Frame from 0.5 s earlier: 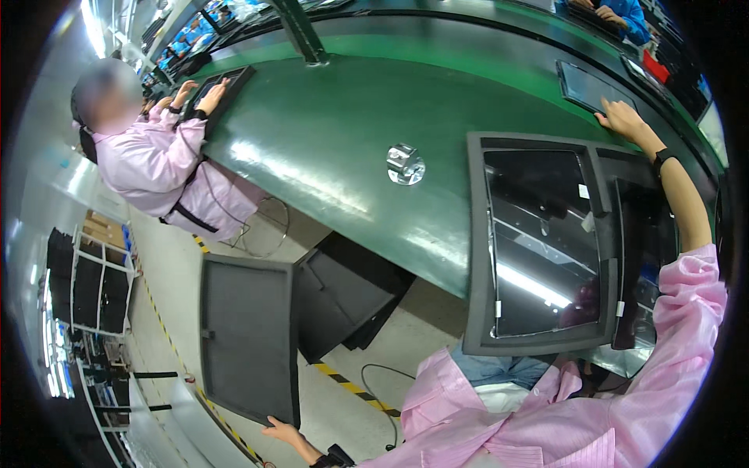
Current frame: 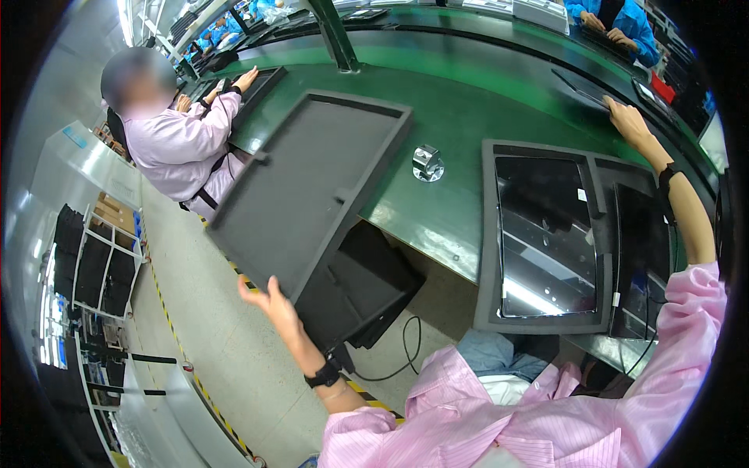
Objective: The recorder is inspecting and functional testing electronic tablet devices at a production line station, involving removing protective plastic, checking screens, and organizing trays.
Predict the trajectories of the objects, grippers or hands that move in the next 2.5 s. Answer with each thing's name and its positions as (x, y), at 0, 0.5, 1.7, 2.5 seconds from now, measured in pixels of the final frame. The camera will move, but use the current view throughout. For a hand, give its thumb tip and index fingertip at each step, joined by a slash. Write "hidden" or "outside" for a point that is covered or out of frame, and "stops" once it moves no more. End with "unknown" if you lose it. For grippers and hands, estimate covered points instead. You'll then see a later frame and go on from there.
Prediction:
dark gray foam tray: (310, 191) (362, 162) (370, 151) (389, 151)
black glossy tablet: (585, 91) (443, 53) (405, 95) (421, 97)
left hand: (271, 280)/(245, 277) (364, 244)/(314, 242) (372, 232)/(329, 227) (602, 336)/(607, 303)
right hand: (614, 115)/(607, 98) (448, 64)/(443, 54) (400, 115)/(421, 95) (666, 277)/(672, 278)

